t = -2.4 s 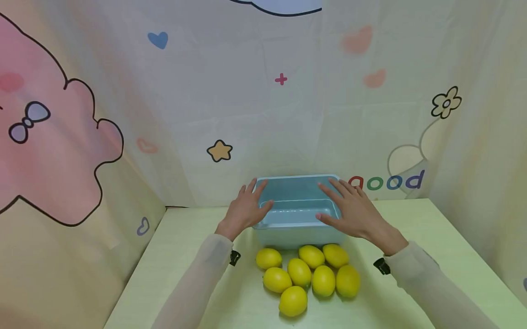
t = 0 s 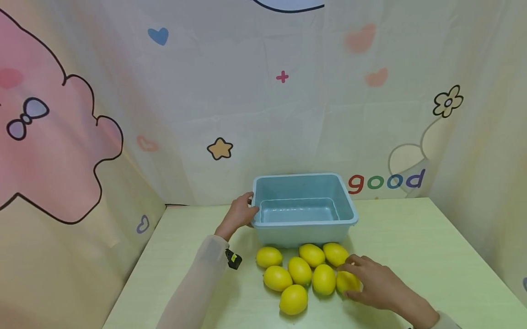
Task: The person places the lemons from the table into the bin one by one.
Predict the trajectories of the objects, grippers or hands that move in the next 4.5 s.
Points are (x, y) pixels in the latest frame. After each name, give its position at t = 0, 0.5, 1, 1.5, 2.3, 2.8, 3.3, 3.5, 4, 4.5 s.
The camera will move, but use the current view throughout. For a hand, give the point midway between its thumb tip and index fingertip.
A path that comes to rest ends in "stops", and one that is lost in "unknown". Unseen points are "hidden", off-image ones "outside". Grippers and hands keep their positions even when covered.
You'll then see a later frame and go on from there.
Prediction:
yellow lemon: (348, 282) (347, 288) (347, 292) (348, 283) (336, 235) (324, 213) (310, 197) (308, 193) (305, 186) (299, 181)
right hand: (338, 277) (336, 283) (337, 291) (338, 279) (326, 233) (314, 214) (304, 200) (303, 195) (300, 189) (295, 186)

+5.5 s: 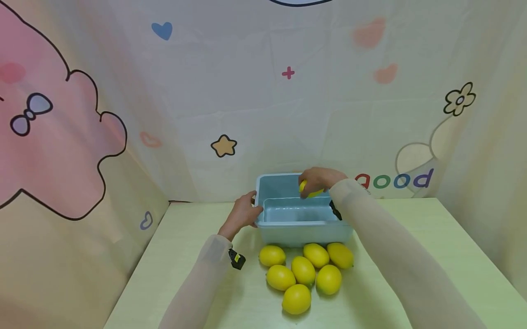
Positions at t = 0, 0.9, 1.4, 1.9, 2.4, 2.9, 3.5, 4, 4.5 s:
yellow lemon: (310, 189) (286, 222) stops
right hand: (300, 191) (304, 188) (307, 193) (308, 205) (308, 222) (307, 245) (307, 266) (307, 280) (310, 282)

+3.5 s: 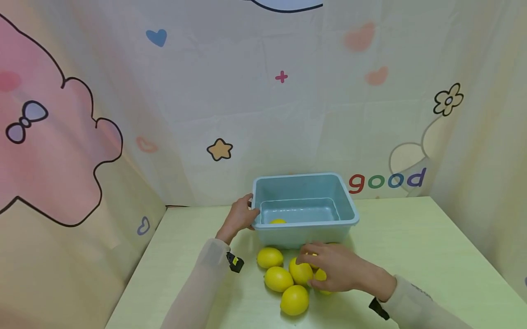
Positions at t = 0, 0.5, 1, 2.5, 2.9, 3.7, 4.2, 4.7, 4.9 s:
yellow lemon: (324, 280) (324, 280) (324, 280) (326, 291) (327, 292) (328, 288) (328, 269) (325, 247) (325, 237)
right hand: (304, 266) (305, 280) (307, 282) (318, 288) (317, 290) (321, 287) (320, 269) (317, 246) (315, 239)

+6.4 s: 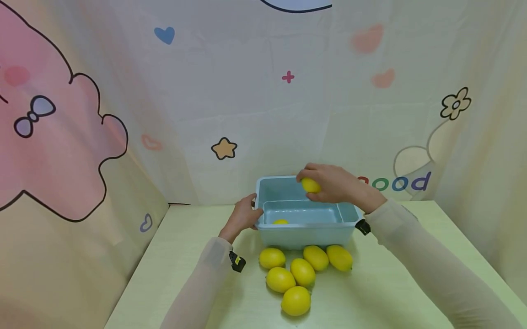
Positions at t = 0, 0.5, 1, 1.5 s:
yellow lemon: (311, 185) (304, 177) (297, 177) (295, 181)
right hand: (303, 189) (299, 182) (294, 182) (292, 186)

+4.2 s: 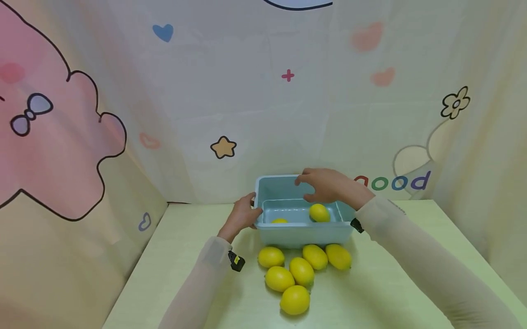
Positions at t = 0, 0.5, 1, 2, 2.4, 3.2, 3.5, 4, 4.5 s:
right hand: (300, 192) (308, 198) (317, 213) (327, 244) (326, 251) (330, 258) stops

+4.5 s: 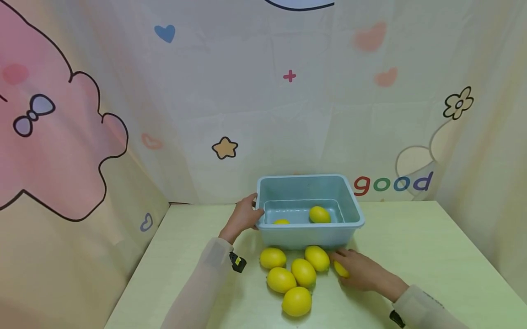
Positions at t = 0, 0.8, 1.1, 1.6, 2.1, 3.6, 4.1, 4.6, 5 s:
yellow lemon: (342, 267) (344, 271) (342, 269) (339, 265) (335, 253) (318, 206) (315, 190) (312, 177) (308, 171)
right hand: (332, 261) (334, 267) (332, 265) (329, 261) (324, 250) (307, 206) (306, 192) (303, 179) (299, 175)

